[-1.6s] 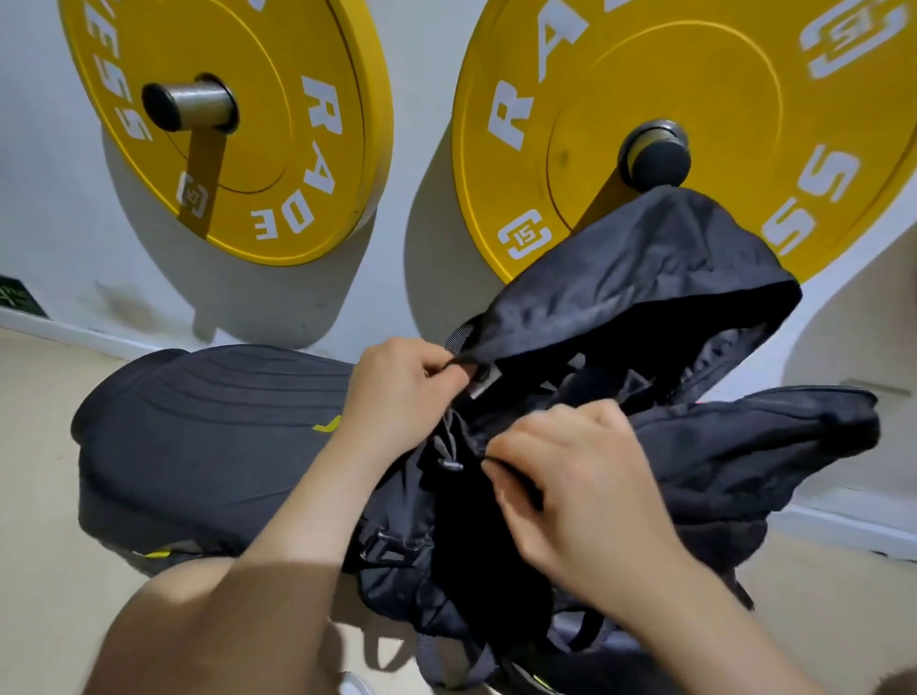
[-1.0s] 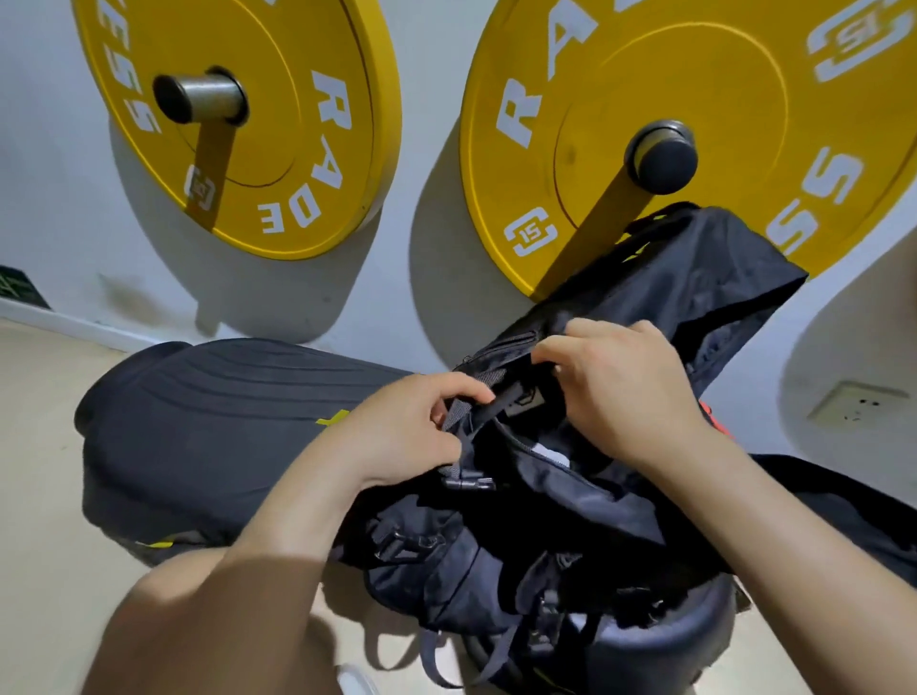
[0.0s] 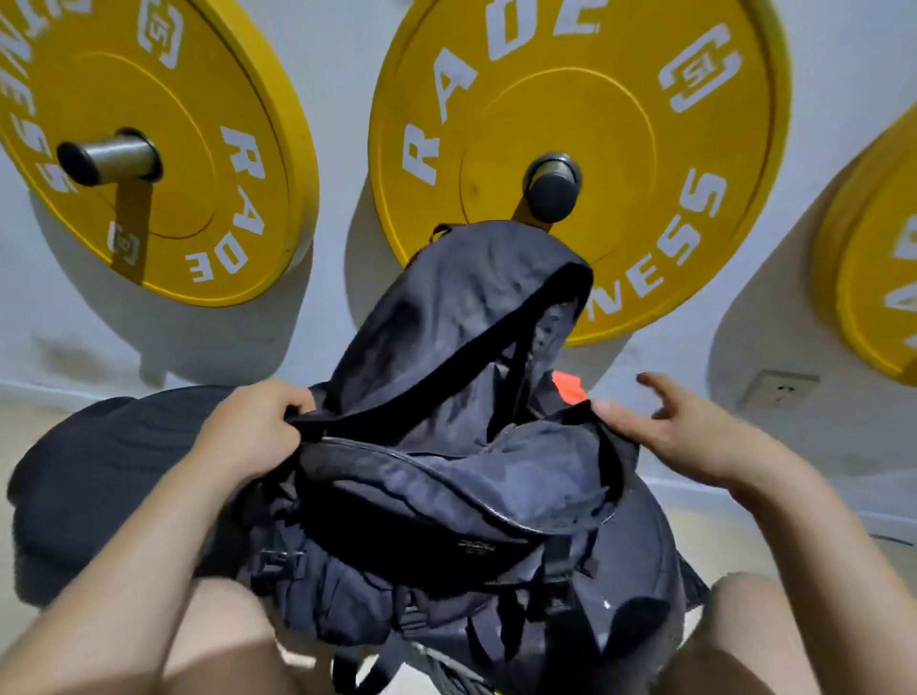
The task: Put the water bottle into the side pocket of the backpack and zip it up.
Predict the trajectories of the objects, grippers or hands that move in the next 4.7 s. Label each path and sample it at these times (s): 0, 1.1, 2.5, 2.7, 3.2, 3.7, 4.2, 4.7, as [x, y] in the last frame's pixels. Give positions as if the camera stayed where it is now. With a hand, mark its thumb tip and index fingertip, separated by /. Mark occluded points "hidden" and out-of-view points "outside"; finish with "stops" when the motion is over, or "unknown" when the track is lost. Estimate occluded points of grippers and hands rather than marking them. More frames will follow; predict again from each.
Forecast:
black backpack: [451, 466] [418, 461] [453, 456] [445, 460] [446, 455] [448, 439] [483, 437] [460, 437]
left hand: [270, 441]/[307, 441] [486, 408]/[465, 427] [537, 376]/[523, 378] [530, 374]/[516, 378] [505, 327]/[494, 337] [551, 308]/[519, 318] [548, 254]/[529, 260] [513, 281]/[472, 287]
right hand: [591, 398]/[616, 382] [483, 441]/[496, 439] [551, 376]/[552, 389] [521, 414]/[525, 372] [546, 394]/[525, 379] [526, 385]/[538, 397] [510, 319]/[519, 291] [494, 323]/[512, 317]

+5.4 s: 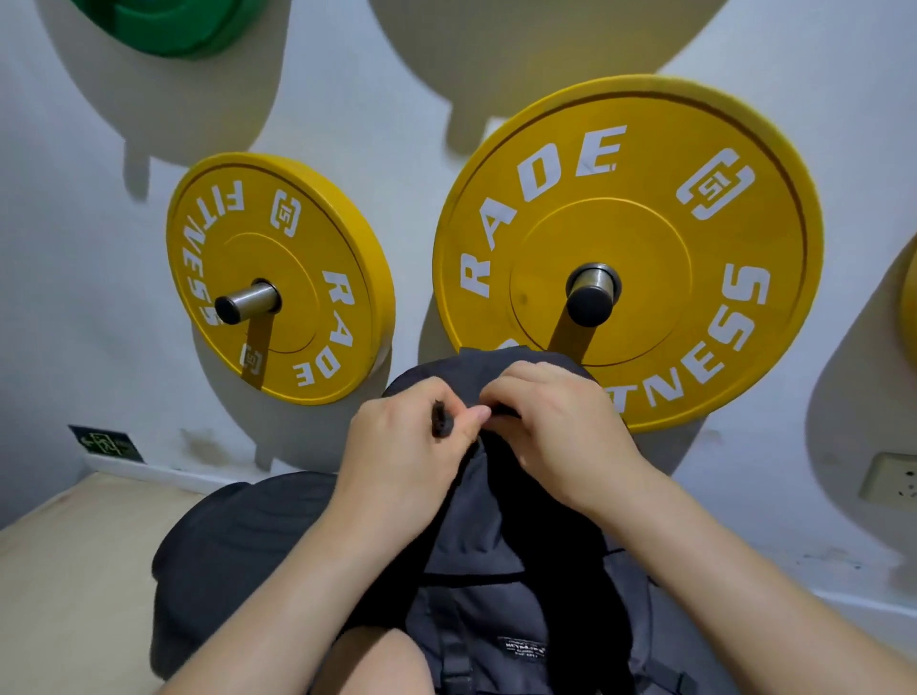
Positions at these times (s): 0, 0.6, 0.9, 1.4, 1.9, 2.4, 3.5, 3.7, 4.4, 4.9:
black backpack: [502, 537] [490, 557] [479, 557] [475, 543] [469, 542] [469, 544] [503, 546] [508, 552] [514, 525] [490, 525]
left hand: [484, 400]/[461, 425] [430, 442]/[432, 454] [437, 419]/[426, 428] [372, 450]/[381, 452] [416, 456]/[392, 464] [401, 426]/[406, 440] [358, 469]/[365, 501] [367, 492]/[366, 527] [364, 508]/[342, 509] [389, 474]/[372, 458]
right hand: [481, 416]/[479, 407] [460, 375]/[478, 401] [444, 383]/[462, 408] [402, 450]/[413, 418] [387, 429]/[393, 399] [391, 435]/[404, 422] [405, 498]/[408, 494] [434, 504]/[418, 489] [440, 433]/[432, 433] [523, 455]/[519, 395]

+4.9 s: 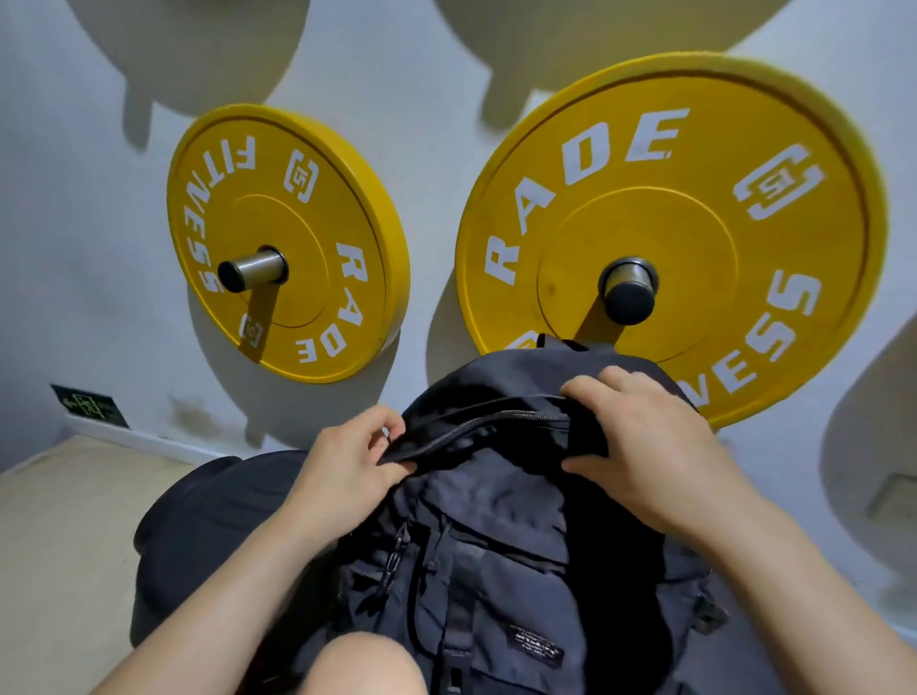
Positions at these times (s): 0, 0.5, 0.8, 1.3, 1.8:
black backpack: [516, 530] [506, 528] [501, 523] [401, 463] [412, 473]
left hand: [405, 467]/[391, 450] [361, 489]/[358, 446] [395, 425]/[392, 416] [275, 361]/[275, 341] [417, 463]/[429, 404]
right hand: [557, 459]/[556, 394] [649, 390]/[644, 356] [578, 438]/[579, 433] [465, 338]/[483, 315] [484, 431]/[485, 392]

